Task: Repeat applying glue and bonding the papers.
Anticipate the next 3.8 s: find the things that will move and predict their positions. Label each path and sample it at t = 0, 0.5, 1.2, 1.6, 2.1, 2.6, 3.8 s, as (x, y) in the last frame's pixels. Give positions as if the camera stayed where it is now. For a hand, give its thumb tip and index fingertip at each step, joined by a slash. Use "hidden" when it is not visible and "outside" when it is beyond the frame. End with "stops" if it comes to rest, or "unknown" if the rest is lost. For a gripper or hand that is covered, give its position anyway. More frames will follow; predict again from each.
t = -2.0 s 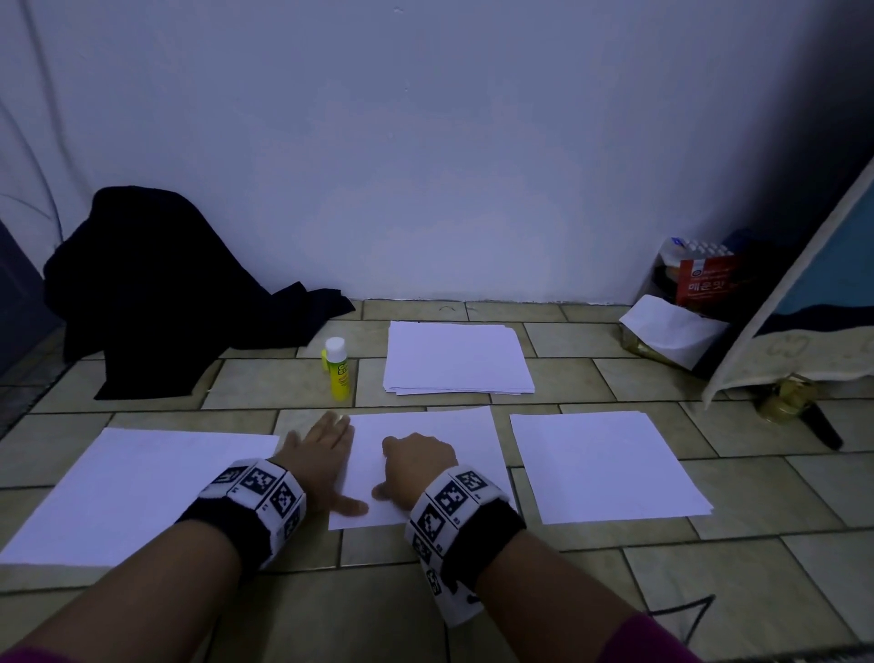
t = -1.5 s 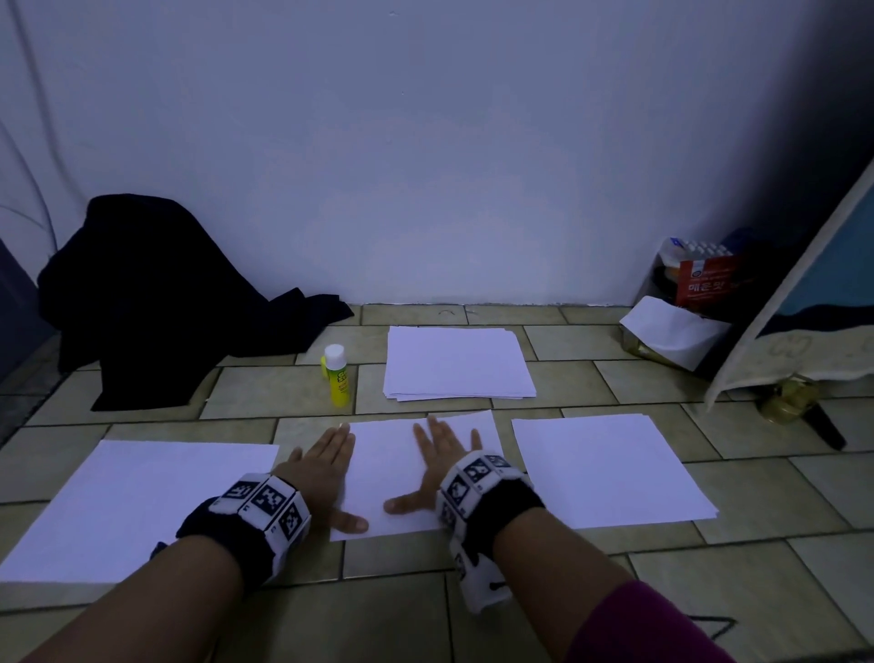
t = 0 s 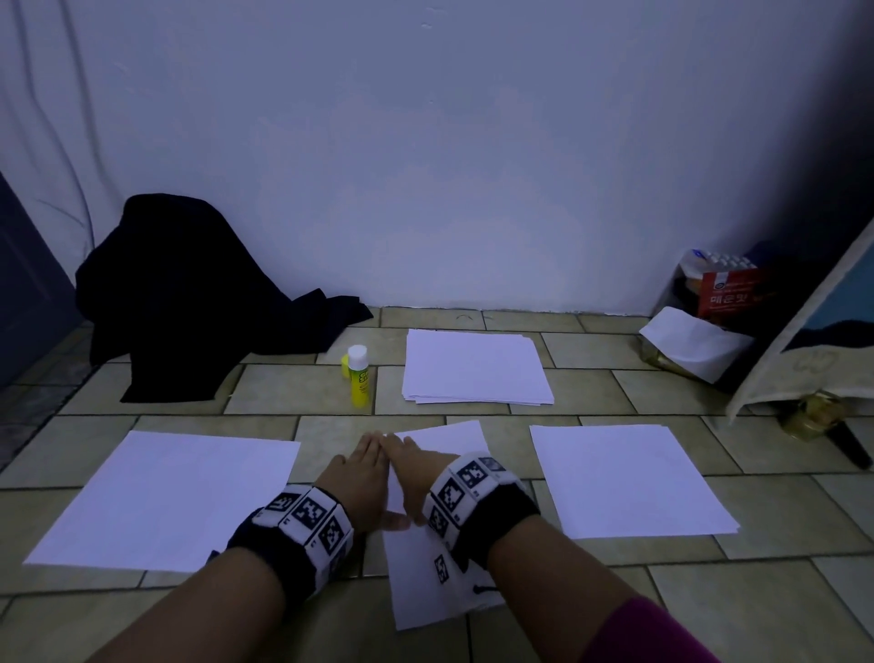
white paper sheet: (444, 513) (447, 516) (434, 487) (430, 493) (430, 515) (431, 522) (437, 484)
left hand: (408, 518)/(389, 433) (405, 513)/(384, 439) (396, 558)/(366, 438) (391, 550)/(366, 438) (404, 485)/(400, 465) (414, 543)/(386, 436) (391, 525)/(375, 430)
right hand: (408, 502)/(383, 428) (451, 499)/(468, 425) (380, 510)/(375, 439) (454, 492)/(468, 418) (462, 464)/(460, 450) (383, 512)/(394, 434) (429, 522)/(421, 438)

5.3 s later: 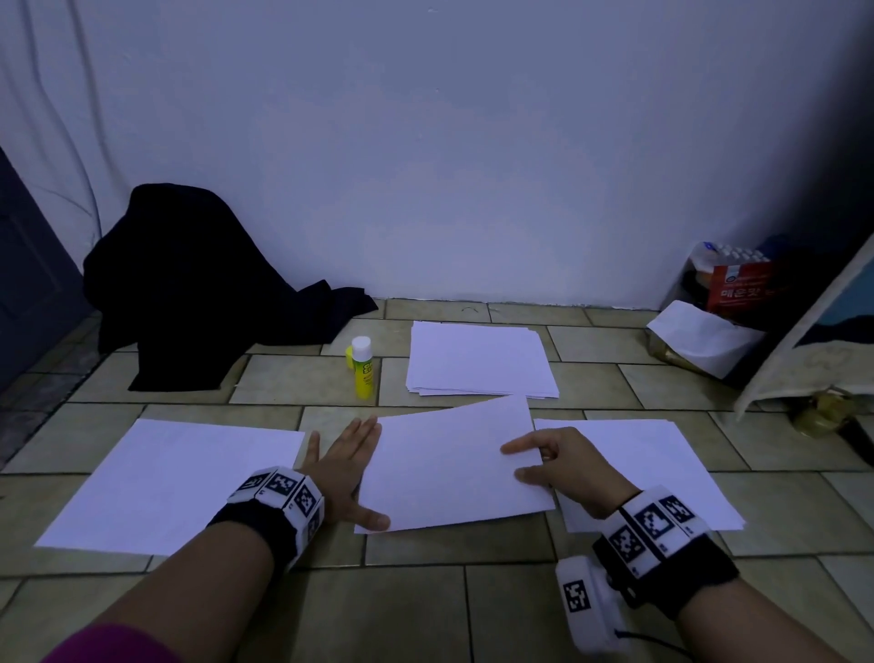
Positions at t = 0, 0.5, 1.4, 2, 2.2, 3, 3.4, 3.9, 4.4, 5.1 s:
white paper sheet: (451, 466) (486, 349) (473, 354) (482, 354) stops
white paper sheet: (173, 483) (173, 483) (173, 483) (173, 483) (173, 483) (173, 483) (175, 480) (226, 388) (337, 478) (419, 493)
left hand: (390, 523)/(374, 421) (410, 527)/(377, 420) (388, 527)/(379, 423) (394, 529)/(377, 423) (405, 529)/(375, 423) (300, 511)/(274, 412) (268, 508)/(246, 434) (194, 430)/(200, 408) (450, 495)/(414, 445) (426, 526)/(438, 459)
right hand: (512, 476)/(499, 454) (551, 358)/(536, 342) (528, 373)/(522, 360) (530, 396)/(546, 374) (535, 506)/(564, 433) (533, 546)/(568, 436) (532, 548)/(567, 437) (532, 547)/(567, 436) (532, 549)/(565, 435) (424, 394)/(434, 378)

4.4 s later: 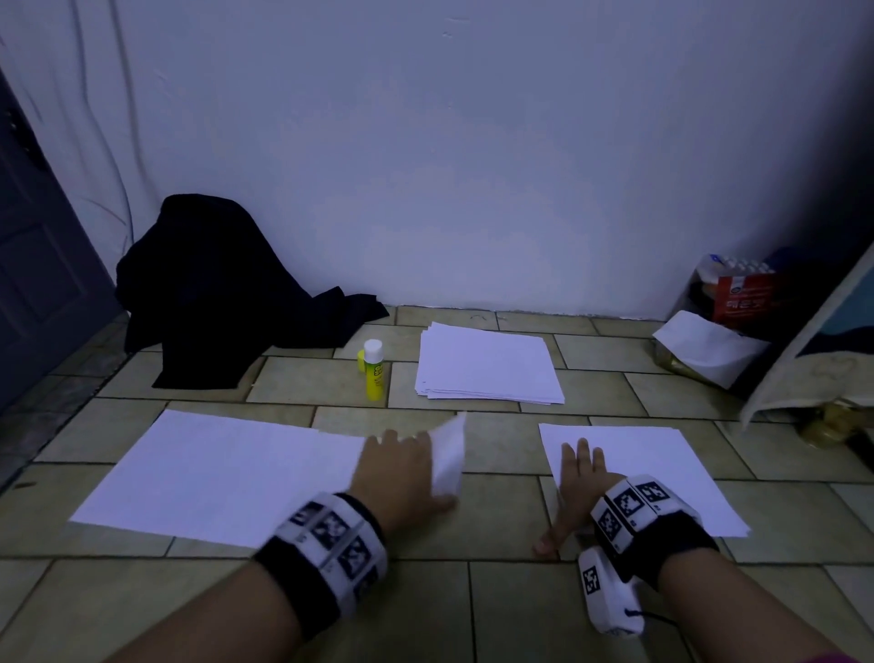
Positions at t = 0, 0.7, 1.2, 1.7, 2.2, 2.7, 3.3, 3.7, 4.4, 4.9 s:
white paper sheet: (348, 472) (427, 490) (423, 493) (427, 483) (430, 483) (428, 489) (431, 490) (437, 489) (437, 489) (429, 488)
yellow glue stick: (374, 370) (374, 370) (379, 371) (478, 386) (486, 410) (522, 442) (463, 388) (425, 391) (520, 449) (496, 399)
left hand: (456, 492)/(422, 444) (432, 522)/(446, 459) (428, 525)/(424, 466) (445, 510)/(446, 449) (448, 512)/(446, 449) (413, 476)/(438, 447) (428, 489)/(422, 450) (433, 488)/(417, 463) (410, 476)/(446, 449) (426, 496)/(447, 456)
right hand: (536, 549)/(570, 440) (433, 395)/(443, 380) (378, 374)/(383, 363) (472, 393)/(472, 372) (489, 417)/(483, 400) (523, 448)/(518, 435) (458, 391)/(465, 372) (426, 394)/(423, 378) (520, 455)/(508, 439) (493, 398)/(494, 385)

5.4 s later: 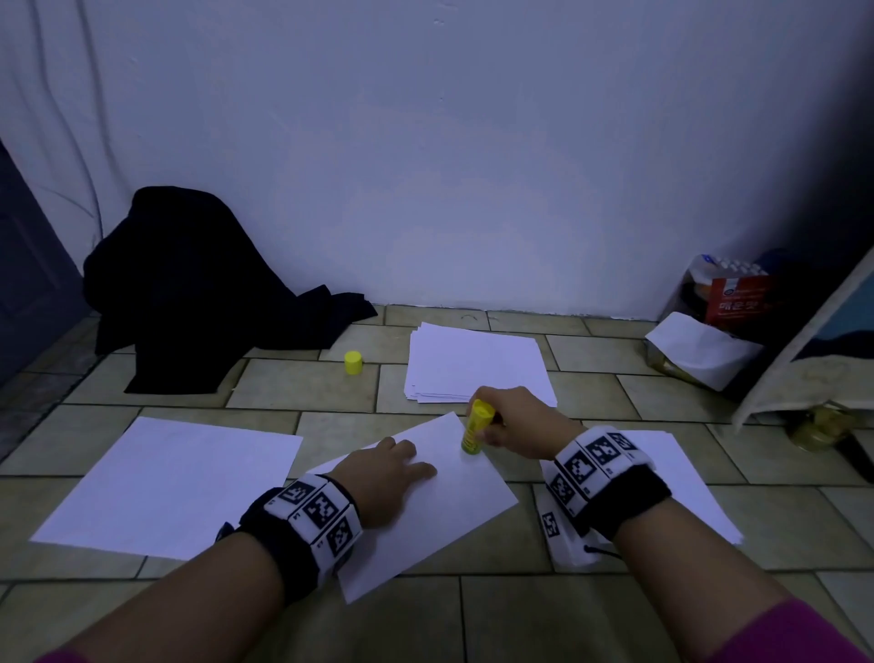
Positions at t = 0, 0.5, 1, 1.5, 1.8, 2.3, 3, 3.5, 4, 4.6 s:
white paper sheet: (412, 496) (414, 510) (432, 499) (434, 498) (442, 499) (439, 493) (428, 473) stops
white paper sheet: (661, 476) (661, 476) (661, 476) (661, 476) (661, 476) (661, 476) (661, 476) (661, 476) (661, 476) (628, 475)
yellow glue stick: (477, 427) (509, 411) (442, 391) (423, 406) (486, 438) (530, 393) (407, 360) (361, 378) (353, 374) (353, 374)
left hand: (404, 494)/(439, 460) (411, 524)/(417, 463) (401, 509)/(403, 463) (386, 488)/(401, 450) (381, 484)/(399, 442) (391, 506)/(383, 447) (377, 491)/(380, 442) (391, 494)/(375, 433) (401, 508)/(369, 435) (383, 520)/(368, 439)
right hand: (478, 430)/(471, 412) (505, 411)/(507, 400) (438, 390)/(443, 376) (426, 409)/(421, 391) (487, 443)/(477, 423) (533, 399)/(538, 385) (398, 374)/(400, 363) (359, 397)/(363, 373) (364, 387)/(379, 355) (565, 535)/(594, 440)

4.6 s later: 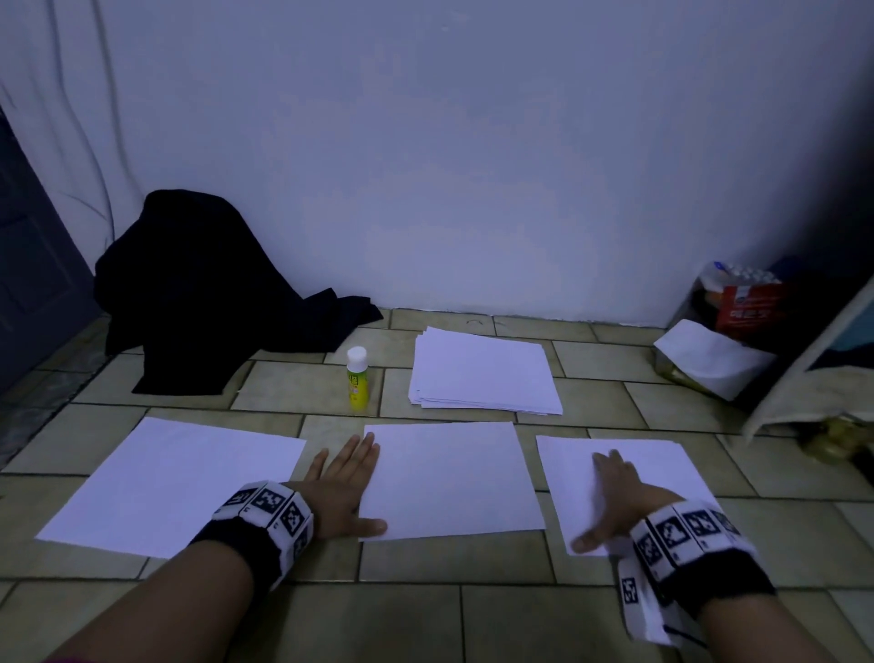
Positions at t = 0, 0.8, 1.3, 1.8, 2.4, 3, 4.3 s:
white paper sheet: (635, 489) (652, 384) (457, 460) (451, 463) (455, 464) (455, 469) (453, 483)
left hand: (386, 526)/(373, 444) (388, 528)/(374, 444) (387, 528)/(375, 444) (388, 526)/(375, 443) (388, 526)/(375, 443) (388, 529)/(374, 444) (390, 515)/(381, 426)
right hand: (570, 546)/(602, 450) (646, 432)/(650, 391) (425, 489)/(448, 424) (414, 487)/(437, 426) (413, 488)/(432, 434) (392, 500)/(425, 434) (404, 509)/(414, 459)

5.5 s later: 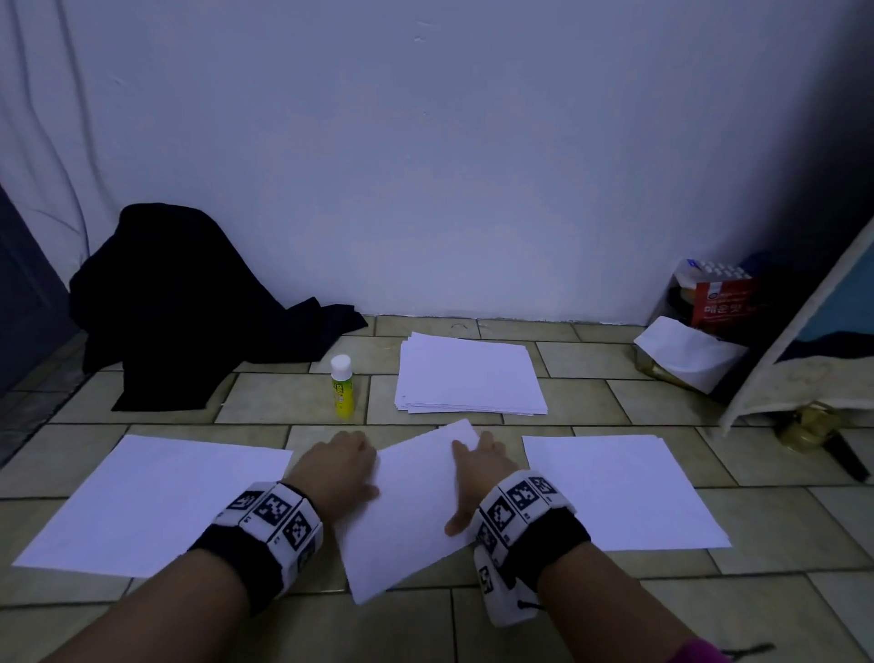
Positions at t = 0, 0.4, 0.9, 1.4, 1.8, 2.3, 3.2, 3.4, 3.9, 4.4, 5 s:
white paper sheet: (417, 506) (418, 528) (422, 526) (415, 521) (404, 506) (408, 506) (422, 529) (423, 528) (416, 500) (426, 497) (429, 497)
left hand: (385, 483)/(377, 454) (385, 510)/(386, 473) (384, 533)/(368, 444) (371, 501)/(359, 455) (374, 545)/(347, 440) (393, 521)/(347, 444) (402, 534)/(377, 443) (399, 537)/(378, 445) (387, 537)/(387, 445) (373, 554)/(357, 442) (361, 574)/(350, 443)
right hand: (446, 533)/(458, 448) (393, 496)/(399, 457) (405, 504)/(426, 426) (410, 481)/(409, 456) (363, 502)/(365, 447) (455, 525)/(476, 442) (406, 498)/(412, 438) (443, 500)/(456, 435) (394, 509)/(390, 450) (492, 532)/(476, 428) (488, 530)/(475, 415)

